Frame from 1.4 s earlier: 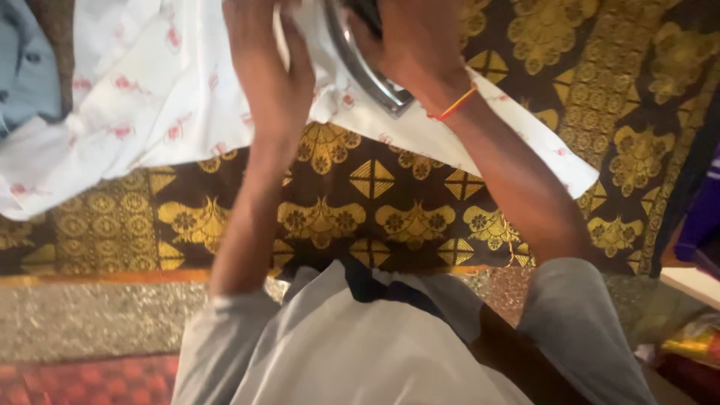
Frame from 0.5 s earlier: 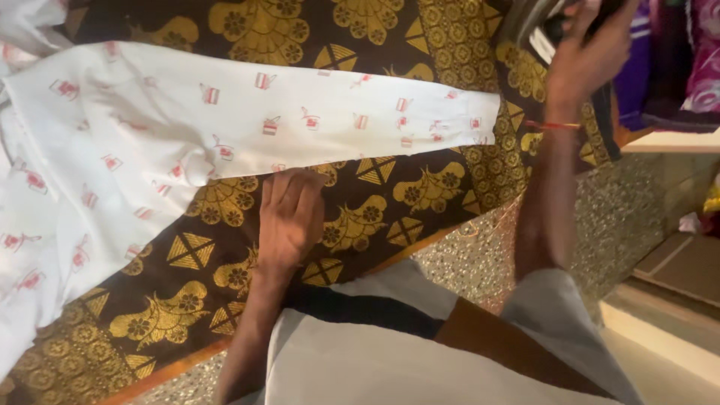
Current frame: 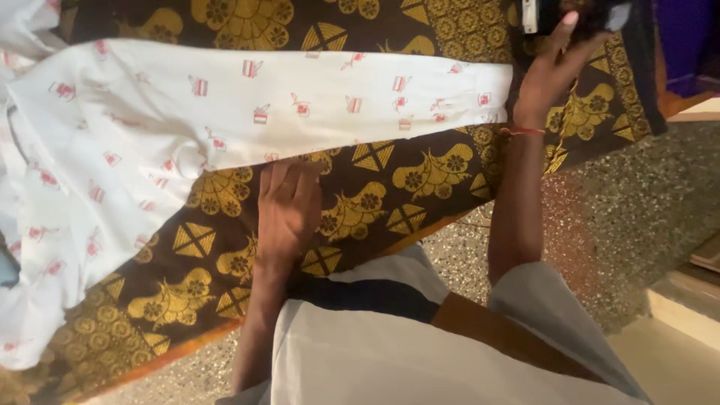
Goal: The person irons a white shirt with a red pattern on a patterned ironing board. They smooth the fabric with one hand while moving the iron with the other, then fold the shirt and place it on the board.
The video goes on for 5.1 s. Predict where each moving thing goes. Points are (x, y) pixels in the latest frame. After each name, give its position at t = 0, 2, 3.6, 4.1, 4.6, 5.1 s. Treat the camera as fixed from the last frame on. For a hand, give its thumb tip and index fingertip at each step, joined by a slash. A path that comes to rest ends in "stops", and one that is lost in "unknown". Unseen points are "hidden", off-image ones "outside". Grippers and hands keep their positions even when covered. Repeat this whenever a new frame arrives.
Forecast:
clothes iron with black handle: (566, 15) (500, 60) stops
white shirt with red pattern: (107, 158) (129, 167) (137, 193) (170, 264) (196, 236) (172, 264)
right hand: (562, 31)/(603, 18) (462, 82)/(495, 44) (147, 110)/(128, 106) (101, 162)/(100, 152) (246, 283)/(212, 254) (250, 277)/(215, 272)

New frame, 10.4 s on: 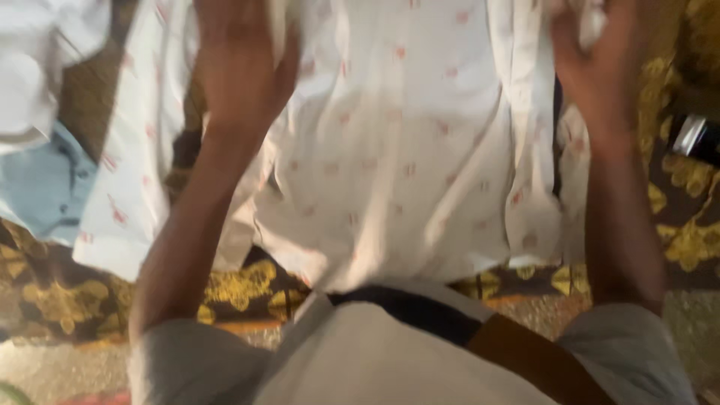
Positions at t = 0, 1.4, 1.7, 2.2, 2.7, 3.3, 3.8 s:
white shirt with red pattern: (394, 129) (343, 233) (351, 233) (345, 229) (347, 233) (346, 248) (388, 231)
left hand: (287, 24)/outside (163, 296)/(164, 295) (224, 295)/(228, 279) (249, 276)/(248, 275) (280, 293)/(273, 282) (268, 323)/(264, 315) (200, 241)/(200, 232)
right hand: (563, 21)/outside (559, 265)/(567, 264) (458, 298)/(465, 294) (448, 265)/(456, 246) (445, 265)/(447, 262) (446, 324)/(444, 313) (556, 288)/(552, 281)

